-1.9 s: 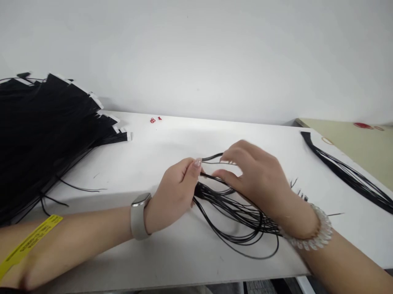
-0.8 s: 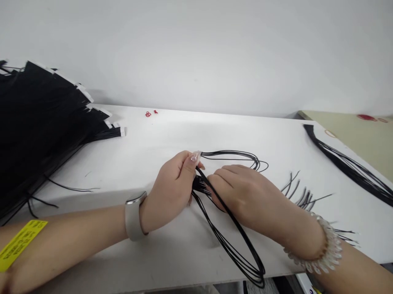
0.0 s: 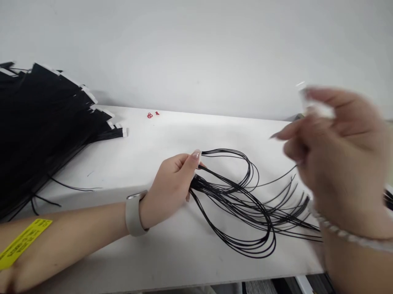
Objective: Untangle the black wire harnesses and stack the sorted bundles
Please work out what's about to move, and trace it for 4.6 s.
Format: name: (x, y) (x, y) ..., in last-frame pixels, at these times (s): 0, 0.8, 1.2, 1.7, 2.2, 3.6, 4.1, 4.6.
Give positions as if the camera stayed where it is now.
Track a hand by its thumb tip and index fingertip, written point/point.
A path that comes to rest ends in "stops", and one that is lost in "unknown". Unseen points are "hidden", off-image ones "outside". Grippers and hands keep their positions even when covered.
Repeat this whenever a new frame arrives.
black wire harness with white connector: (233, 198) (229, 206) (229, 206) (230, 212) (230, 184) (233, 197) (231, 205) (231, 209)
left hand: (200, 157)/(200, 172) (203, 159)/(202, 175) (204, 160)/(202, 177) (209, 167)/(194, 187) (188, 146)/(193, 162) (199, 155)/(198, 170) (200, 157)/(201, 175) (202, 157)/(202, 175)
right hand: (303, 118)/(302, 100) (227, 168)/(228, 173) (228, 168)/(229, 174) (219, 170)/(219, 176) (244, 173)/(276, 176) (384, 105)/(369, 73) (230, 168)/(228, 170) (226, 170)/(226, 173)

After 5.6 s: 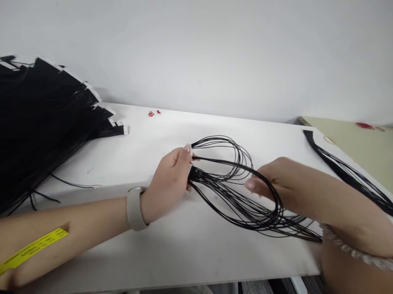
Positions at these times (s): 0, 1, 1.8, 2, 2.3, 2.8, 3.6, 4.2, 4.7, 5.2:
black wire harness with white connector: (230, 186) (235, 194) (227, 204) (229, 206) (231, 211) (232, 196) (234, 204) (232, 204) (236, 197) (235, 199)
left hand: (194, 150)/(196, 164) (200, 153)/(200, 170) (203, 157)/(201, 175) (204, 158)/(201, 176) (206, 160)/(203, 179) (201, 154)/(198, 172) (199, 159)/(203, 172) (200, 157)/(203, 173) (199, 154)/(200, 172) (199, 158)/(202, 173)
right hand: (242, 187)/(270, 192) (268, 156)/(266, 158) (224, 163)/(226, 170) (222, 165)/(225, 171) (220, 166)/(224, 174) (225, 169)/(239, 152) (212, 194)/(217, 199) (215, 192)/(230, 200) (322, 123)/(327, 115) (278, 142)/(274, 141)

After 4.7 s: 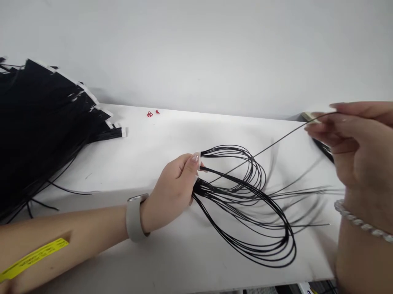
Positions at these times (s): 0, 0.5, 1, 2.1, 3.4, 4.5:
black wire harness with white connector: (239, 200) (238, 202) (235, 212) (235, 192) (238, 207) (233, 211)
left hand: (199, 156)/(201, 174) (200, 160)/(203, 175) (203, 161)/(205, 177) (196, 154)/(197, 169) (205, 161)/(204, 180) (208, 164)/(204, 183)
right hand: (328, 121)/(333, 113) (283, 142)/(278, 141) (232, 173)/(235, 176) (248, 192)/(271, 198) (314, 132)/(315, 114) (231, 173)/(235, 178)

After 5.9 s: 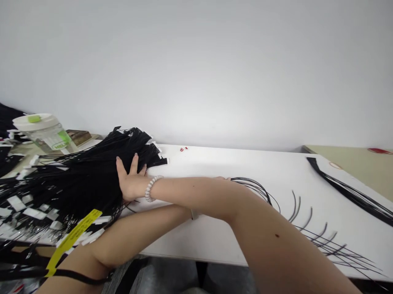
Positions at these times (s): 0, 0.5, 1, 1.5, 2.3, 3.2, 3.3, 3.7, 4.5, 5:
black wire harness with white connector: hidden (278, 215) (251, 203) (239, 192) (243, 197) (245, 203) (245, 203) (243, 206) stops
large pile of black wire harnesses: hidden (86, 177) (113, 163) stops

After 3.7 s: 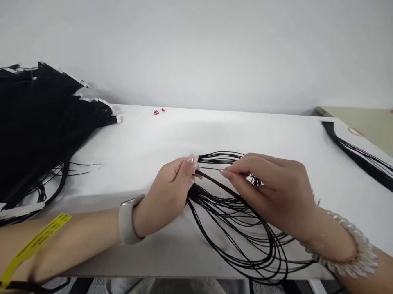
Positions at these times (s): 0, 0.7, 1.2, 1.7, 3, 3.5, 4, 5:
black wire harness with white connector: (233, 212) (231, 212) (230, 213) (233, 219) (232, 205) (233, 208) (237, 204) (231, 213)
left hand: (196, 158)/(195, 182) (197, 160)/(194, 182) (196, 160)/(193, 182) (202, 166)/(194, 187) (194, 160)/(194, 179) (197, 162)/(197, 179) (197, 162)/(196, 181) (203, 165)/(194, 187)
right hand: (233, 176)/(230, 179) (234, 179)/(233, 180) (232, 181)/(229, 181) (224, 179)/(221, 179) (220, 197)/(223, 206) (225, 194)/(238, 203) (342, 102)/(339, 78) (227, 172)/(229, 180)

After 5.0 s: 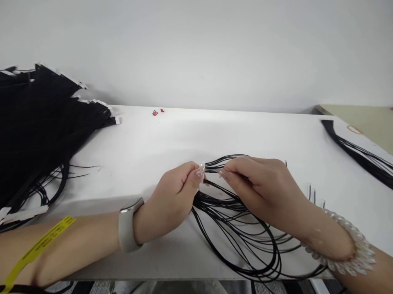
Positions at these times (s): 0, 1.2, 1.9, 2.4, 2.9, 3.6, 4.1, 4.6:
black wire harness with white connector: (233, 216) (232, 190) (238, 204) (236, 201) (238, 209) (235, 220) (238, 223) (234, 196)
left hand: (204, 168)/(195, 189) (185, 155)/(188, 173) (196, 165)/(193, 184) (194, 161)/(196, 178) (195, 162)/(196, 182) (202, 165)/(196, 188) (206, 167)/(197, 189) (191, 158)/(192, 177)
right hand: (229, 174)/(231, 182) (237, 192)/(258, 199) (223, 207)/(236, 215) unknown

